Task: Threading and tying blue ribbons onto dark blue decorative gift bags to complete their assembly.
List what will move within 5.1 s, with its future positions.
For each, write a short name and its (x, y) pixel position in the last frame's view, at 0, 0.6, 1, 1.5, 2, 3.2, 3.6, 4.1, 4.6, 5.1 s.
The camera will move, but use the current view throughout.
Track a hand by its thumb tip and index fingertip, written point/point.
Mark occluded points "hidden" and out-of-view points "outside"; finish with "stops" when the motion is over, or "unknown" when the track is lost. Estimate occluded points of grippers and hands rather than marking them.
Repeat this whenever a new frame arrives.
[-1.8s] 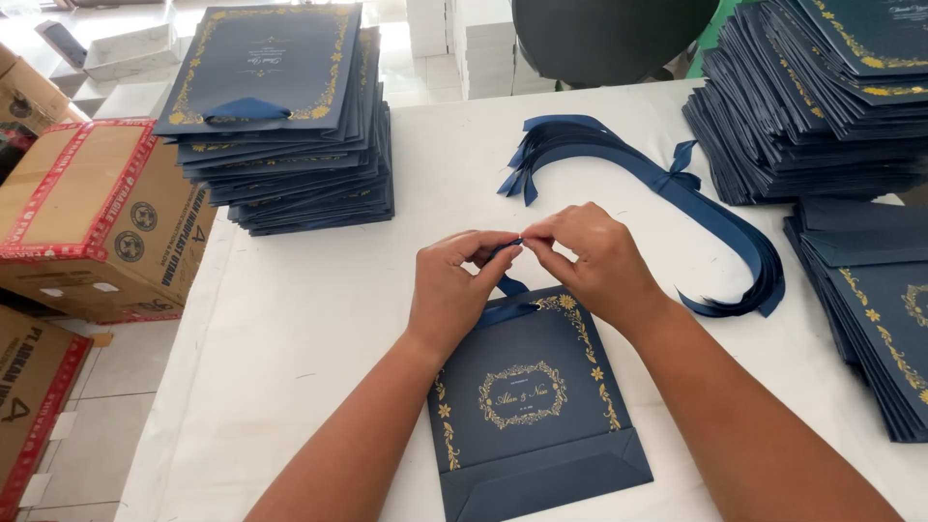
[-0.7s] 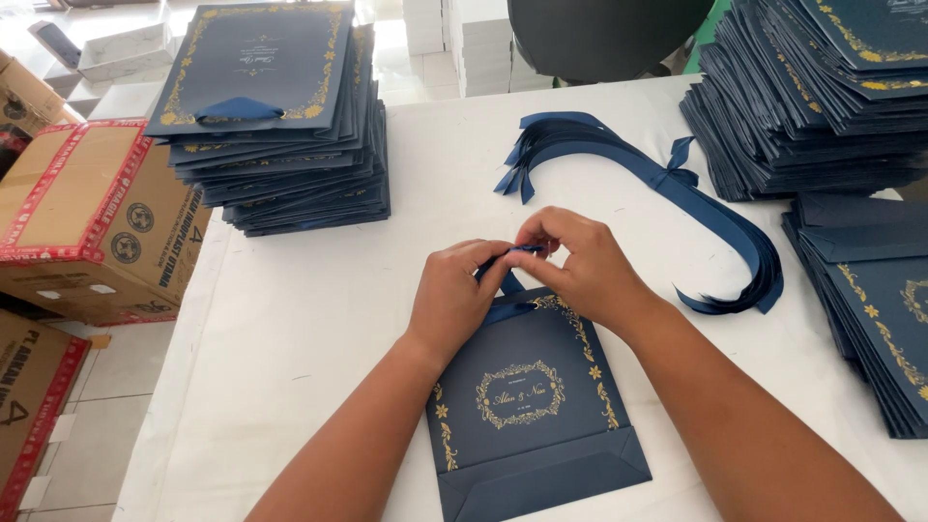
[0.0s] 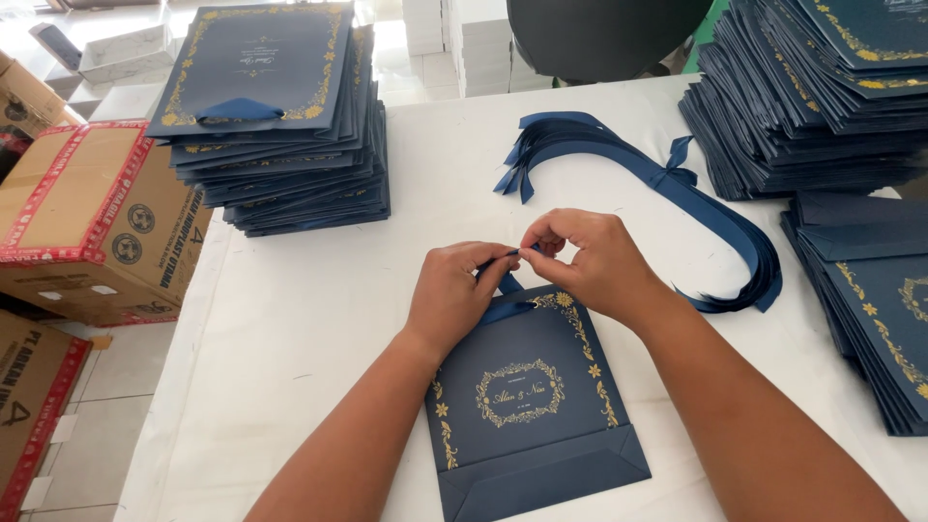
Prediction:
dark blue gift bag with gold trim: (528, 405) (528, 405) (528, 405) (528, 405) (528, 405) (638, 441) (592, 437) (628, 416) (601, 400) (559, 353)
blue ribbon handle: (509, 281) (505, 281) (508, 282) (507, 288) (511, 289) outside outside (563, 485) (581, 405) (523, 281)
left hand: (509, 255)/(516, 249) (508, 247)/(510, 253) (510, 247)/(514, 255) (513, 254)/(511, 261) (519, 255)/(520, 264) (540, 449)/(518, 476) outside/(520, 453) outside/(518, 449) (522, 432)/(507, 396) (479, 304)/(440, 257)
right hand: (524, 252)/(526, 248) (526, 228)/(524, 228) (532, 224)/(531, 233) (518, 254)/(521, 250) (534, 249)/(530, 246) (832, 333)/(851, 305) (602, 444)/(582, 438) outside/(537, 452) (700, 411)/(754, 244) (624, 316)/(612, 306)

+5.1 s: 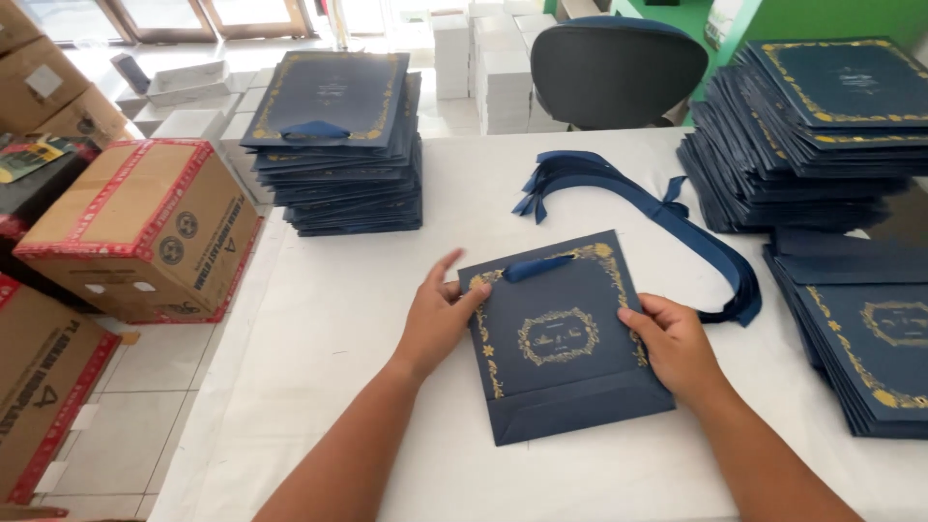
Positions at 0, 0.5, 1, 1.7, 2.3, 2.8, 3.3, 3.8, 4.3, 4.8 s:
dark blue gift bag with gold trim: (563, 338) (542, 225) (379, 27) (331, 86) (320, 88) stops
blue ribbon handle: (536, 267) (495, 243) (376, 69) (310, 109) hidden hidden (318, 111) stops
dark blue gift bag with gold trim: (874, 322) (874, 322) (874, 322) (834, 277) (820, 263) (870, 274) (556, 333) (544, 367) (528, 383) (528, 383)
blue satin ribbon: hidden hidden hidden hidden hidden hidden hidden (694, 242) (650, 232) (547, 250)
left hand: (498, 288)/(467, 253) (433, 274)/(412, 272) (445, 267)/(427, 232) (456, 293)/(457, 262) (416, 313)/(412, 271) (456, 287)/(443, 268) (490, 294)/(503, 257) (553, 407)/(578, 329) (565, 385)/(542, 261) (487, 269)/(488, 269)
right hand: (619, 311)/(609, 304) (682, 266)/(606, 275) (463, 53)/(491, 8) (387, 85)/(400, 72) (704, 289)/(756, 239) (867, 316)/(880, 353) (642, 379)/(618, 347) (674, 232)/(688, 235) (673, 259)/(626, 251) (632, 221)/(635, 221)

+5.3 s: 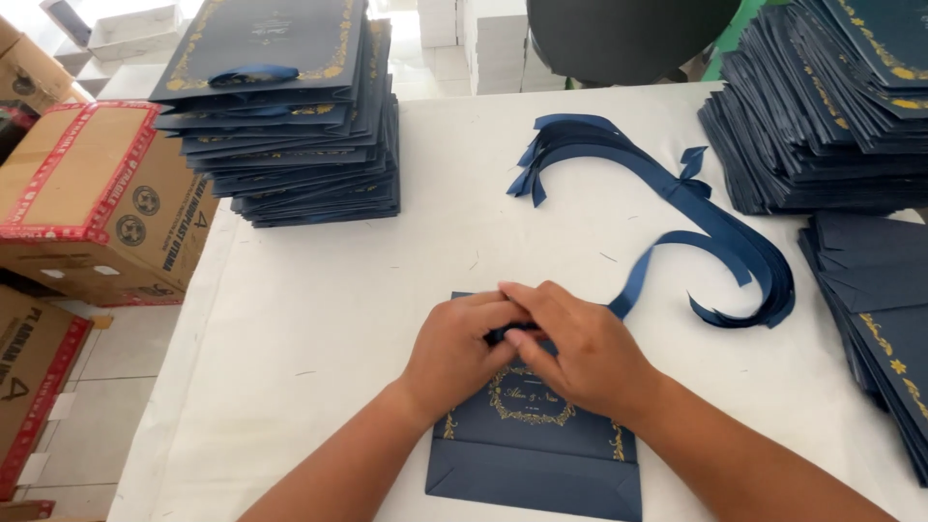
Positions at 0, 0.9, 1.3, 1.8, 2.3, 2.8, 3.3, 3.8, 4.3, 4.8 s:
blue satin ribbon: (638, 271) (643, 284) (631, 266) (644, 273) (666, 287) (667, 288) (660, 279) (640, 275) (644, 275) (673, 281)
left hand: (531, 334)/(538, 319) (518, 302)/(516, 275) (499, 286)/(498, 257) (517, 308)/(521, 299) (509, 293)/(519, 281) (520, 304)/(523, 295) (515, 318)/(517, 308) (512, 324)/(518, 315) (512, 319)/(519, 312) (510, 313)/(518, 304)
right hand: (507, 336)/(502, 290) (526, 308)/(522, 293) (537, 294)/(527, 291) (521, 312)/(519, 301) (533, 311)/(526, 318) (534, 313)/(529, 319) (537, 318)/(530, 319) (535, 324)/(535, 335) (535, 320)/(530, 321) (529, 310)/(524, 311)

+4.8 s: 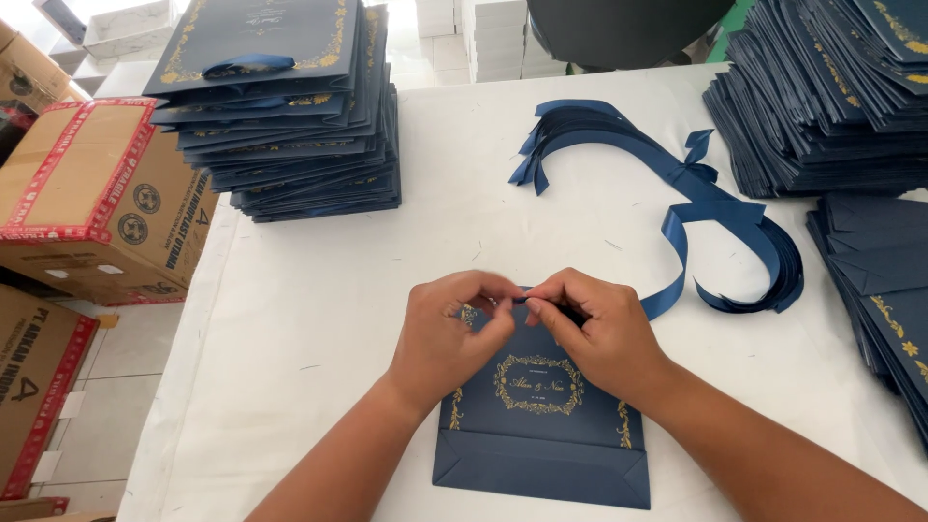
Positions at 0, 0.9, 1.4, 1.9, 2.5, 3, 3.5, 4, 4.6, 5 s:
dark blue gift bag with gold trim: (539, 397) (539, 398) (528, 438) (534, 457) (529, 438) (532, 440) (542, 444) (549, 442) (540, 451) (523, 448)
blue satin ribbon: (679, 268) (696, 257) (682, 271) (668, 274) (666, 273) (664, 274) (665, 274) (667, 274) (658, 275) (649, 280)
left hand: (513, 304)/(521, 294) (544, 349)/(540, 282) (505, 356)/(507, 329) (499, 364)/(500, 358) (497, 341)/(508, 324) (510, 340)/(521, 331) (514, 351)/(522, 333) (510, 346)/(520, 328) (496, 334)/(517, 319) (468, 307)/(483, 284)
right hand: (533, 300)/(527, 302) (577, 271)/(578, 279) (549, 309)/(552, 315) (530, 331)/(539, 337) (528, 328)/(541, 338) (519, 335)/(532, 346) (522, 333)/(534, 344) (523, 335)/(533, 345) (546, 309)/(541, 303) (535, 324)/(536, 309)

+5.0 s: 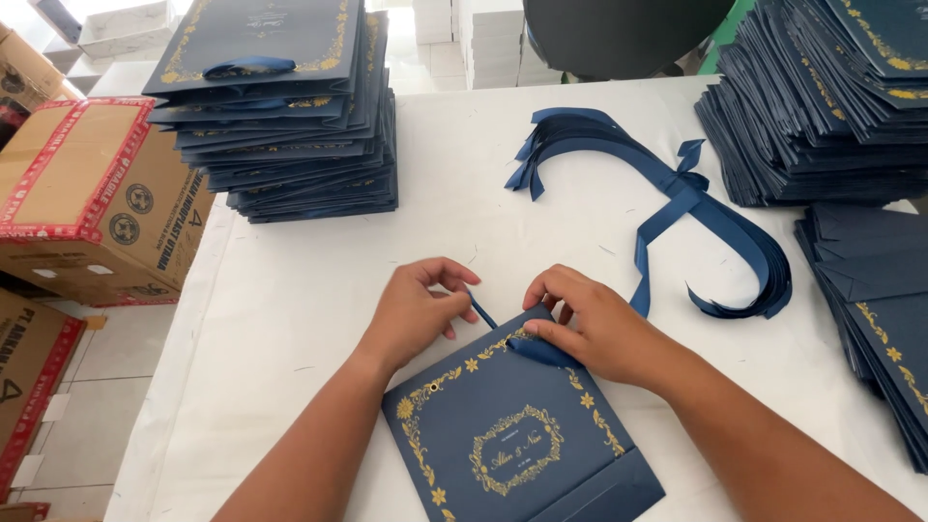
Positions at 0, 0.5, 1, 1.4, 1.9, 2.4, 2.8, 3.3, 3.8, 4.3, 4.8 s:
dark blue gift bag with gold trim: (518, 449) (501, 444) (501, 444) (502, 440) (611, 436) stops
blue satin ribbon: (642, 283) (623, 272) (556, 258) (504, 260) (490, 289) (503, 307) (525, 388) (560, 418) (568, 411) (567, 399) (553, 404)
left hand: (464, 308)/(479, 286) (476, 302)/(486, 294) (529, 322)/(522, 314) (492, 276)/(481, 278) (408, 227)/(419, 237) (511, 283)/(534, 269) (488, 262)/(505, 310) (531, 312)/(527, 293) (525, 298)/(521, 300) (529, 302)/(517, 253) (527, 304)/(525, 293)
right hand: (530, 325)/(532, 311) (559, 353)/(567, 338) (527, 311)/(498, 282) (511, 374)/(507, 321) (616, 372)/(600, 317) (521, 341)/(517, 328) (582, 394)/(596, 394) (535, 328)/(554, 337) (545, 299)/(556, 286) (543, 297)/(540, 287) (543, 298)/(538, 306)

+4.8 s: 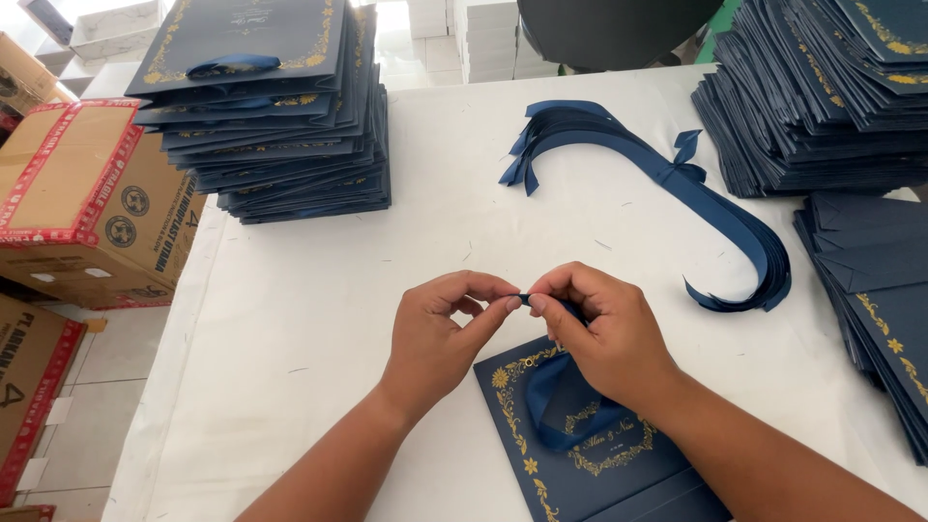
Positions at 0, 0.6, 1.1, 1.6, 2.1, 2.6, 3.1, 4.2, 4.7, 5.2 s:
dark blue gift bag with gold trim: (609, 441) (609, 441) (609, 441) (609, 441) (609, 441) (609, 441) (600, 424) (589, 424) (594, 428) (532, 432)
blue satin ribbon: (548, 403) (560, 398) (566, 403) (554, 407) (556, 405) (564, 430) (584, 440) (576, 454) (583, 411) (546, 371)
left hand: (520, 303)/(519, 292) (523, 305)/(522, 291) (512, 319)/(524, 312) (505, 314)/(517, 308) (517, 312)/(525, 305) (512, 311)/(516, 321) (517, 364)/(514, 354) (497, 355)/(509, 360) (498, 353)/(520, 333) (424, 270)/(418, 225)
right hand: (537, 296)/(532, 304) (535, 305)/(535, 301) (535, 313)/(533, 316) (531, 313)/(527, 318) (536, 310)/(535, 316) (579, 445)/(591, 448) (538, 352)/(549, 364) (533, 367)/(545, 378) (557, 323)/(548, 328) (545, 300)/(549, 324)

